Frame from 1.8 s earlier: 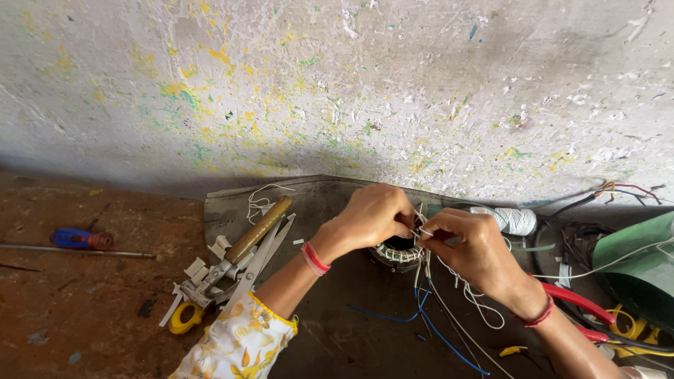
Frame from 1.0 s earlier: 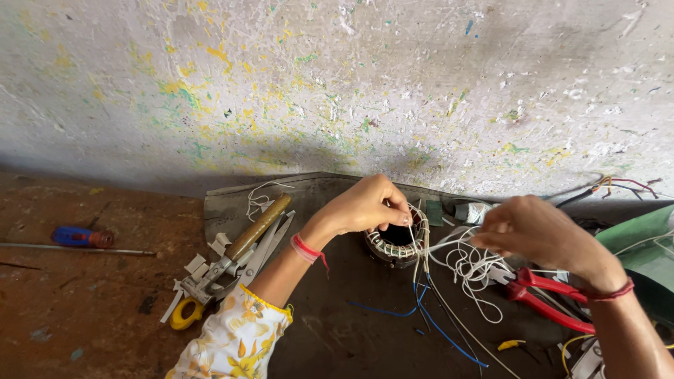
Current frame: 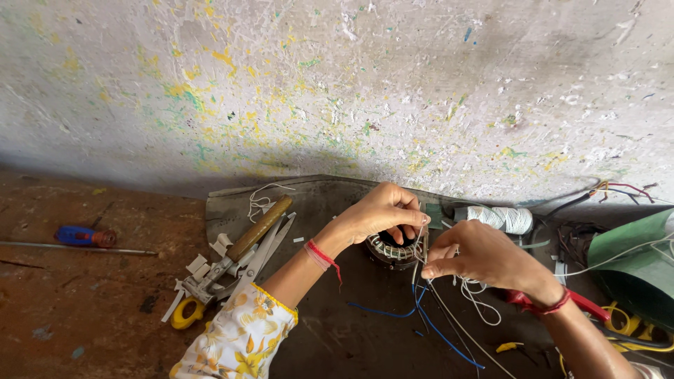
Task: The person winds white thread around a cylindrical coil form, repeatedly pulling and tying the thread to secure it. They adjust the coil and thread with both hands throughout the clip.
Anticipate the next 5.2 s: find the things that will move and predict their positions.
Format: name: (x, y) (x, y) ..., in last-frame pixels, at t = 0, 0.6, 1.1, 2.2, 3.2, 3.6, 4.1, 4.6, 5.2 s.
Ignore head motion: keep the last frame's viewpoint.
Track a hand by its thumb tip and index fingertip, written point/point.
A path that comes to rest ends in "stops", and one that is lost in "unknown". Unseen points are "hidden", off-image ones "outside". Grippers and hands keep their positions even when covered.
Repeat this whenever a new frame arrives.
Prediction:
white binding thread: (427, 258) (429, 257) (428, 259) (448, 248) (458, 250) (448, 257) (447, 254) (444, 252) (446, 259)
left hand: (426, 219)/(417, 227) (430, 208)/(419, 222) (436, 203)/(424, 218) (411, 233)/(400, 238) (403, 236)/(398, 236) (410, 239)/(406, 249) (412, 243)/(413, 250) (405, 230)/(408, 247) (410, 251)/(412, 251)
right hand: (422, 271)/(430, 265) (432, 260)/(428, 260) (443, 268)/(441, 276) (446, 193)/(434, 206) (398, 262)/(399, 271) (417, 231)/(407, 239) (422, 236)/(422, 223) (419, 245)/(415, 237) (421, 248)/(414, 242)

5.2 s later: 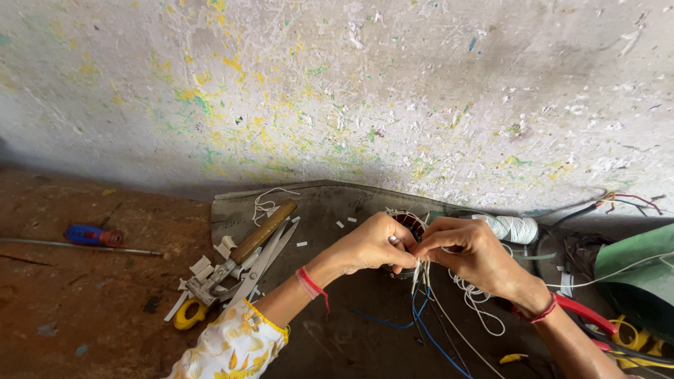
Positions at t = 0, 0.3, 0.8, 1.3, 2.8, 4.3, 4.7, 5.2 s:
white binding thread: (448, 272) (444, 274) (443, 272) (444, 271) (455, 272) (466, 272) (466, 272) (472, 258)
left hand: (412, 262)/(414, 262) (411, 260)/(412, 259) (405, 258)/(407, 259) (408, 257)/(406, 257) (401, 268)/(392, 266) (403, 253)/(442, 246) (413, 264)/(422, 269) (416, 274)/(424, 272)
right hand: (423, 259)/(415, 254) (424, 263)/(415, 254) (421, 259)/(421, 247) (422, 260)/(424, 251) (436, 254)/(434, 246) (447, 234)/(451, 229) (446, 236)/(452, 230) (439, 273)/(444, 272)

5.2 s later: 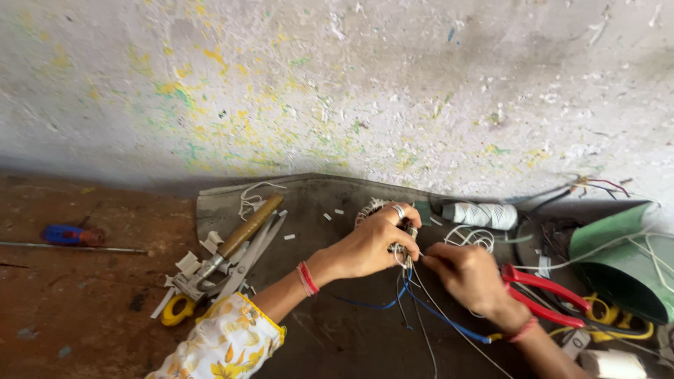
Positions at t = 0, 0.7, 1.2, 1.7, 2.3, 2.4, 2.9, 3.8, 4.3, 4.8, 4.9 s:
white binding thread: (458, 244) (457, 255) (466, 259) (461, 254) (457, 266) (456, 268) (434, 272) (390, 256) (382, 263) (366, 258) (367, 260)
left hand: (404, 262)/(412, 260) (401, 253)/(409, 242) (404, 255)/(397, 253) (388, 257)/(384, 263) (393, 251)/(387, 250) (394, 254)/(387, 255) (392, 243)/(383, 242) (353, 184)/(345, 192) (360, 173)/(365, 184) (370, 188)/(375, 194) (367, 184)/(371, 191)
right hand: (427, 261)/(431, 260) (407, 289)/(410, 284) (410, 295)/(408, 288) (411, 299)/(414, 293) (480, 247)/(462, 227) (487, 243)/(470, 229) (442, 281)/(445, 277) (439, 282)/(417, 275) (408, 271)/(400, 259) (392, 293)/(391, 293) (388, 296)/(390, 298)

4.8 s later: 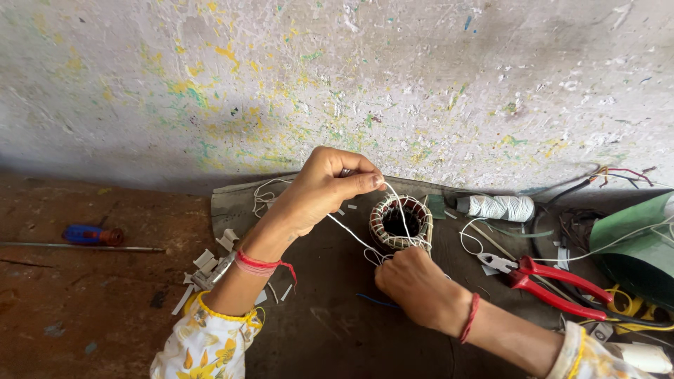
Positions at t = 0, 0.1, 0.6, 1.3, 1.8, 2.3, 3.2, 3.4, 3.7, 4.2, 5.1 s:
white binding thread: (374, 251) (375, 252) (371, 249) (371, 258) (410, 218) (447, 254) (467, 224) (472, 224) (475, 225) (468, 229) (439, 241)
left hand: (376, 180)/(381, 186) (373, 177)/(377, 184) (370, 168)/(373, 176) (368, 177)/(368, 180) (354, 157)/(362, 149) (358, 159)/(371, 155) (410, 204)/(414, 165) (424, 234)/(426, 224) (425, 247)/(423, 240) (422, 239)/(416, 237) (420, 236)/(411, 238)
right hand: (400, 285)/(399, 285) (396, 288)/(398, 290) (383, 278)/(382, 278) (389, 294)/(392, 292) (462, 192)/(456, 182) (561, 222)/(566, 209) (529, 169)/(511, 198) (524, 175)/(518, 197) (520, 175)/(518, 196) (490, 195)/(495, 180) (434, 243)/(435, 241)

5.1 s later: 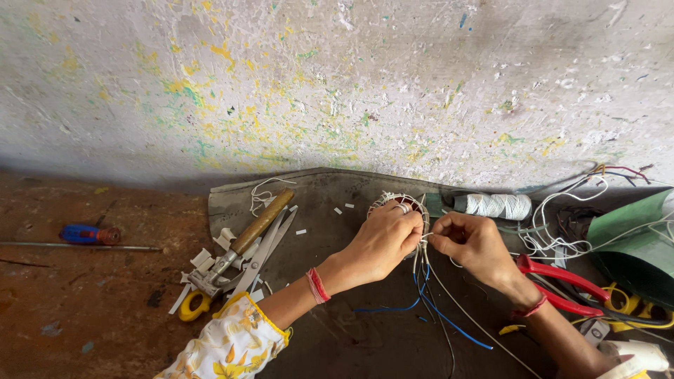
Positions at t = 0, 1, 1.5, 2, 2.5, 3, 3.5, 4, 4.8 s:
white binding thread: (437, 238) (433, 236) (437, 229) (441, 231) (449, 237) (454, 231) (449, 243) (458, 230) (441, 235)
left hand: (418, 233)/(409, 236) (419, 240)/(408, 233) (418, 243)/(420, 230) (416, 245)/(428, 233) (420, 251)/(428, 246) (421, 246)/(426, 245) (416, 244)/(434, 230) (421, 247)/(425, 235) (430, 252)/(418, 239)
right hand: (433, 240)/(434, 238) (434, 240)/(435, 235) (443, 228)/(443, 229) (450, 228)/(451, 229) (452, 236)/(449, 230) (459, 229)/(457, 225) (445, 230)/(447, 230) (465, 211)/(467, 230) (449, 192)/(451, 217)

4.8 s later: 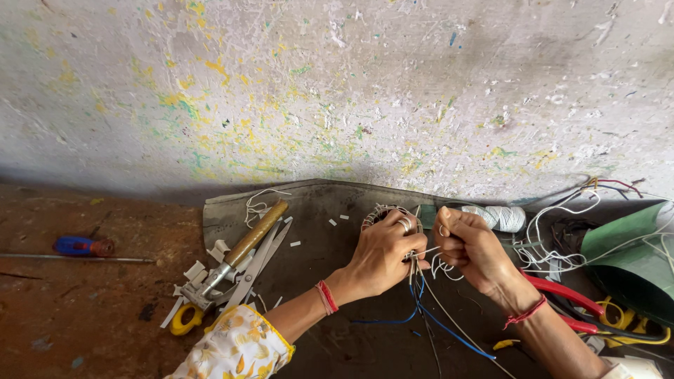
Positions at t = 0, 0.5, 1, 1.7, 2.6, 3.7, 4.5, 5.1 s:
white binding thread: (438, 251) (438, 249) (440, 253) (441, 258) (430, 268) (437, 270) (440, 259) (436, 283)
left hand: (428, 267)/(415, 254) (422, 266)/(415, 255) (421, 267)/(415, 259) (423, 268)/(408, 264) (414, 272)/(405, 267) (410, 284)/(408, 291) (396, 285)/(393, 289) (390, 272)/(381, 283)
right hand: (446, 209)/(449, 233) (452, 210)/(450, 232) (449, 221)/(447, 240) (450, 226)/(446, 247) (428, 275)/(425, 279) (457, 272)/(442, 263) (459, 256)/(463, 257) (472, 266)/(470, 251)

